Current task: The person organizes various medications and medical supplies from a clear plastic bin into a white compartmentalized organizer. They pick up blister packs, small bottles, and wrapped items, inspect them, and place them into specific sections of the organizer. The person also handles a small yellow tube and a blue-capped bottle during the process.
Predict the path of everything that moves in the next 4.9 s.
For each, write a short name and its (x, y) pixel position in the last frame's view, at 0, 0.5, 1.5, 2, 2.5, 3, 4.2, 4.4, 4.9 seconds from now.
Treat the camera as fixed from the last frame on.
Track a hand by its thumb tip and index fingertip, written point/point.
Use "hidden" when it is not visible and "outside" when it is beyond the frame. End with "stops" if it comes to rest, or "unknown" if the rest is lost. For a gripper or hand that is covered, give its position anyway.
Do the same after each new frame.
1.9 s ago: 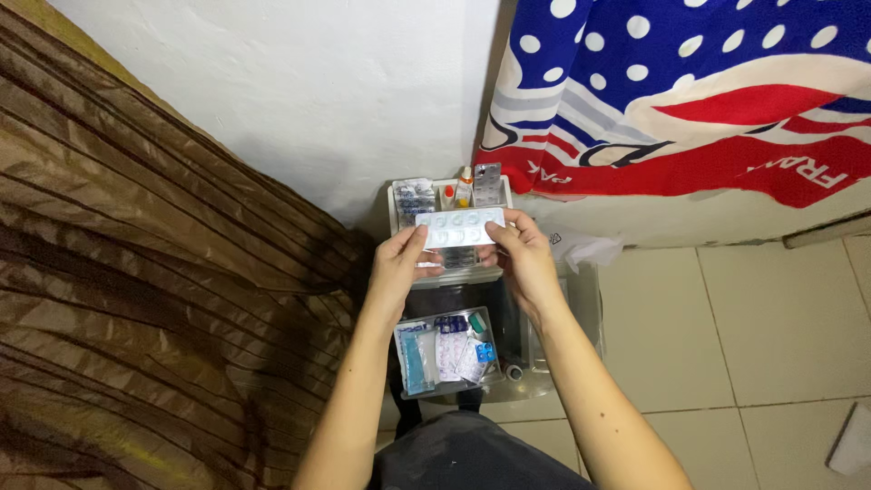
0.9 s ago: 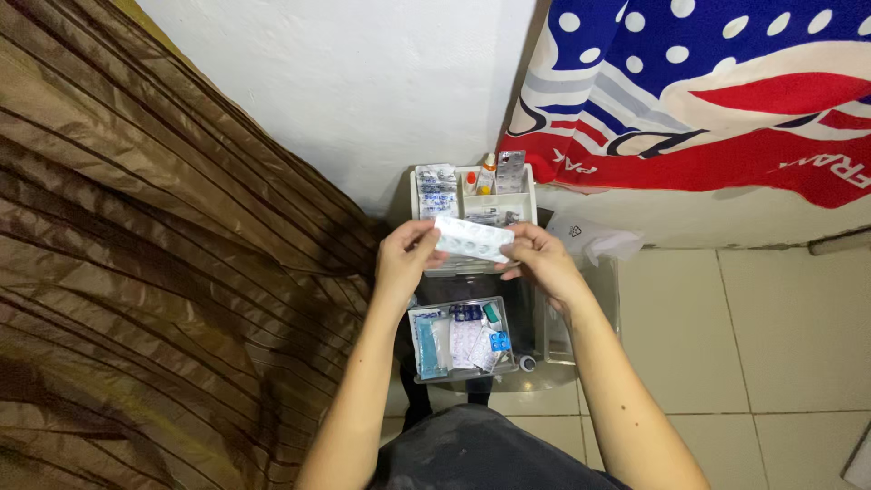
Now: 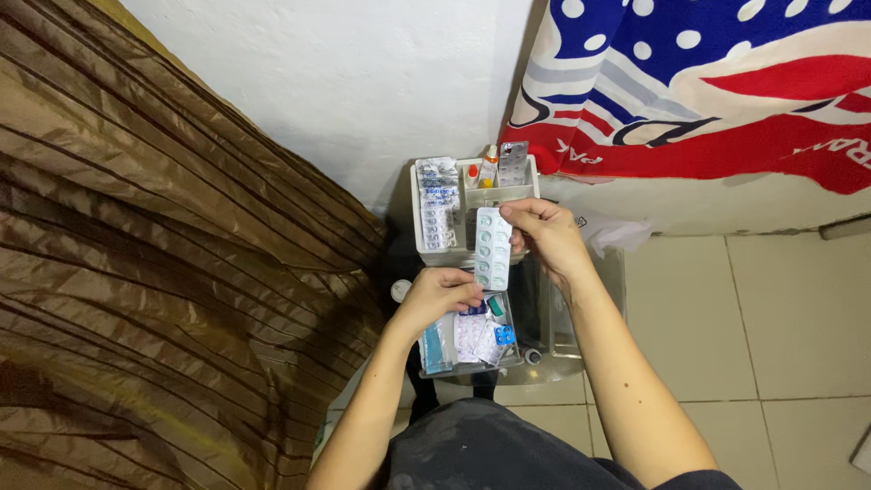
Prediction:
long blister strip of round white tablets: (493, 248) (490, 251) (484, 246) (520, 255) (531, 189) (529, 202) stops
silver blister pack of oblong tablets: (475, 338) (475, 338) (475, 338) (475, 338) (475, 338) (471, 329) (471, 249) (473, 240) (474, 237)
left hand: (475, 286)/(479, 288) (474, 290)/(478, 292) (450, 266)/(446, 254) (463, 321)/(459, 308) (458, 350)/(458, 338) (462, 347)/(462, 328) (462, 277)/(456, 271) (465, 272)/(455, 254) (457, 263)/(457, 249)
right hand: (506, 211)/(501, 211) (505, 212)/(494, 214) (521, 231)/(503, 227) (546, 247)/(550, 224) (544, 185)/(550, 173) (547, 234)/(554, 223) (498, 260)/(492, 251) (503, 249)/(498, 238) (504, 247)/(497, 237)

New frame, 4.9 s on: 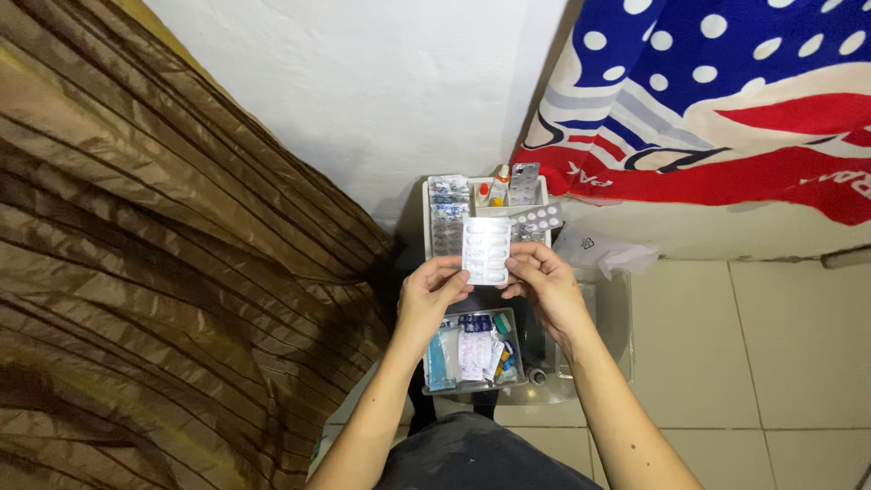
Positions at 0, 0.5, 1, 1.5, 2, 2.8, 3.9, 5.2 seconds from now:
silver blister pack of oblong tablets: (486, 250) (484, 253) (485, 251) (486, 254) (487, 254) (463, 268) (481, 268) (448, 252)
left hand: (466, 275)/(466, 262) (465, 276)/(467, 264) (463, 274)/(466, 261) (462, 276)/(466, 263) (462, 276)/(466, 263) (451, 275)/(477, 268) (421, 234)/(434, 215) (467, 272)/(452, 251)
right hand: (512, 262)/(506, 251) (510, 262)/(504, 253) (511, 264)/(505, 254) (511, 262)/(505, 254) (513, 263)/(506, 254) (517, 259)/(502, 252) (504, 269)/(502, 254) (476, 252)/(468, 247)

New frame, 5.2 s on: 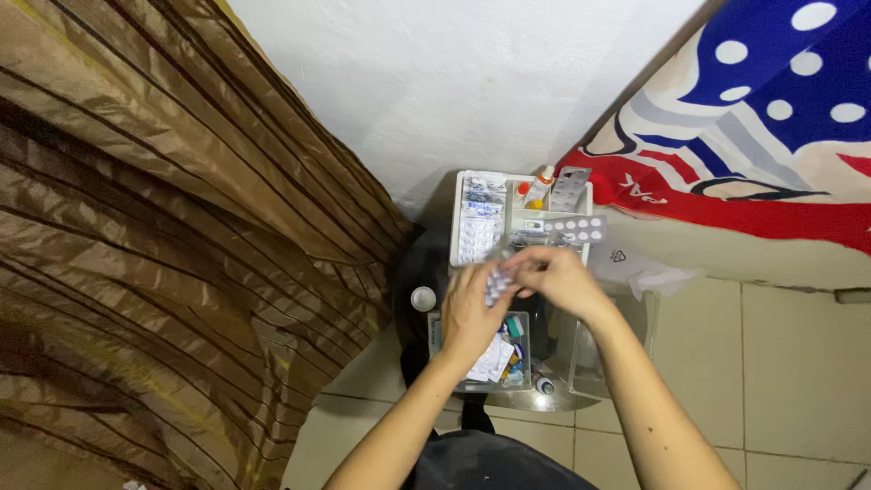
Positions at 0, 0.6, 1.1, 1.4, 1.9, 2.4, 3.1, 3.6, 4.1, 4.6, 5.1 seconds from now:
silver blister pack of oblong tablets: (498, 279) (423, 281) (425, 254) (425, 258) (439, 259) (443, 260) (435, 262) (467, 288) (408, 341) (419, 311) (470, 301)
silver blister pack with blue print: (476, 241) (480, 246) (483, 250) (485, 270) (483, 265) (499, 239) (481, 265) (469, 287) (461, 304) (477, 293) (524, 296)
bunch of foil medicine strips with blue lettering: (483, 197) (486, 201) (487, 215) stops
left hand: (507, 293)/(492, 267) (425, 286)/(422, 275) (422, 255)/(421, 246) (424, 260)/(425, 256) (428, 264)/(434, 252) (428, 261)/(438, 250) (425, 266)/(431, 252) (459, 291)/(463, 284) (403, 338)/(403, 325) (414, 315)/(411, 297) (470, 304)/(469, 282)
right hand: (519, 272)/(509, 265) (478, 236)/(459, 198) (503, 282)/(490, 268) (503, 284)/(486, 271) (500, 283)/(489, 268) (512, 218)/(501, 210) (500, 246)/(491, 237) (509, 239)/(507, 231) (480, 300)/(486, 288) (486, 295)/(491, 295) (539, 311)/(539, 300)

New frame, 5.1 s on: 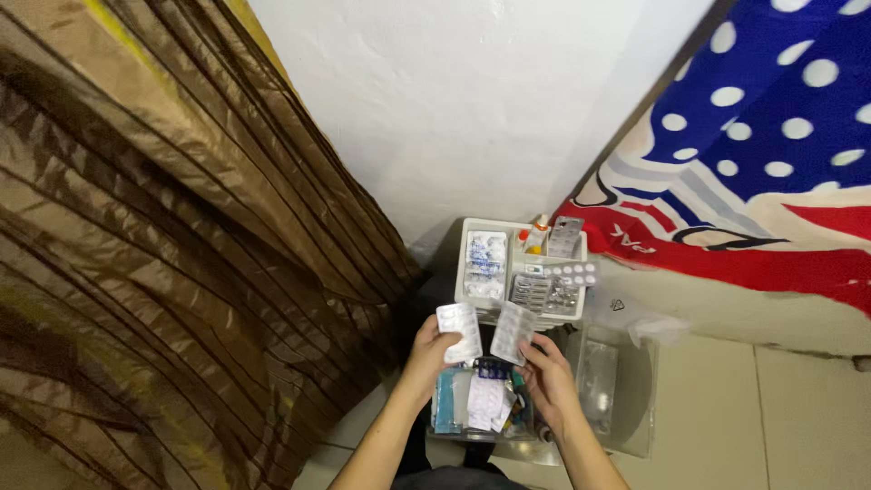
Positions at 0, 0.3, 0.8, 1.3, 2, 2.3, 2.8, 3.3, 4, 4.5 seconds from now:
silver blister pack of oblong tablets: (459, 332) (480, 337) (508, 307) (512, 298) (507, 293) (495, 278) (482, 271) (473, 279) hidden hidden
silver blister pack with blue print: (513, 333) (494, 337) (519, 314) (515, 306) (510, 299) (497, 283) (484, 274) (473, 283) (474, 291) (474, 291)
bunch of foil medicine strips with blue lettering: (486, 263) (486, 263) (486, 263) (489, 261) (488, 240) (486, 231) (489, 225) (485, 233) (482, 245) (482, 244)
left hand: (458, 334)/(459, 314) (490, 345)/(488, 324) (483, 275)/(475, 254) (484, 246)/(484, 232) (478, 228)/(487, 223) (477, 207)/(487, 203) (474, 208)/(485, 199) (473, 213)/(482, 205) (473, 231)/(476, 216) (472, 406)/(462, 386)
right hand: (525, 346)/(525, 337) (507, 348)/(505, 340) (523, 314)/(531, 294) (519, 305)/(529, 284) (513, 301)/(523, 272) (502, 286)/(504, 258) (491, 279)/(504, 274) (484, 291)/(494, 285) (502, 397)/(506, 384) (483, 403)/(485, 388)

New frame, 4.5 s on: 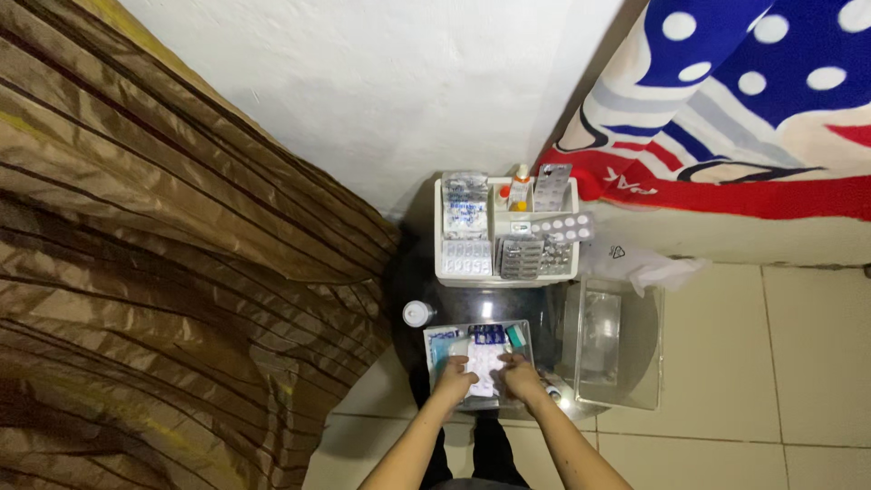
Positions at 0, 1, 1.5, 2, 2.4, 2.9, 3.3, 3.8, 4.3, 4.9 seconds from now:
blister pack with pink print: (486, 365) (502, 335) (508, 325) (508, 320) (504, 319) (478, 326) (470, 307) (474, 249) (467, 249) (467, 249)
left hand: (481, 375)/(469, 353) (475, 355)/(465, 334) (490, 336)/(488, 319) (486, 333)/(487, 317) (485, 336)/(485, 318) (479, 327)/(488, 316) (458, 318)/(469, 297) (455, 236)/(476, 225) (464, 276)/(468, 259) (476, 371)/(464, 336)
right hand: (492, 370)/(494, 353) (512, 349)/(517, 345) (523, 342)/(525, 338) (527, 334)/(524, 327) (526, 335)/(522, 329) (492, 349)/(486, 339) (526, 312)/(515, 314) (534, 351)/(528, 350) (545, 372)/(537, 370) (546, 406)/(541, 401)

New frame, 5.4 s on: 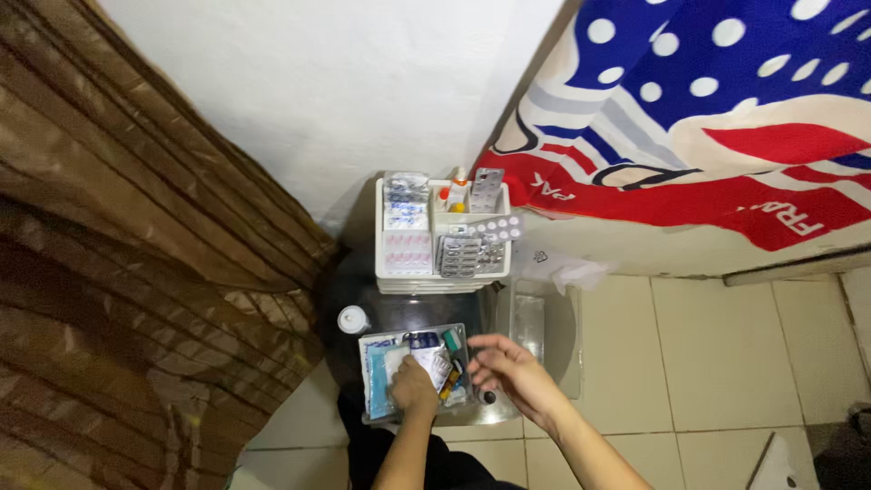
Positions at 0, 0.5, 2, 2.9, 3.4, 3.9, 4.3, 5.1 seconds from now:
long blister strip with purple print: (429, 365) (410, 380) (503, 293) (504, 299) (518, 318) (523, 323) stops
left hand: (415, 367)/(410, 363) (426, 384)/(419, 381) (381, 398)/(350, 408) (446, 351)/(451, 336) (499, 333)/(496, 311) (506, 339)/(504, 313) (504, 339)/(503, 313) (497, 335)/(502, 306)
right hand: (484, 357)/(471, 345) (518, 321)/(504, 306) (538, 277)/(528, 263) (539, 287)/(529, 268) (553, 300)/(540, 277) (560, 302)/(543, 278) (565, 302)/(547, 277) (558, 311)/(537, 285)

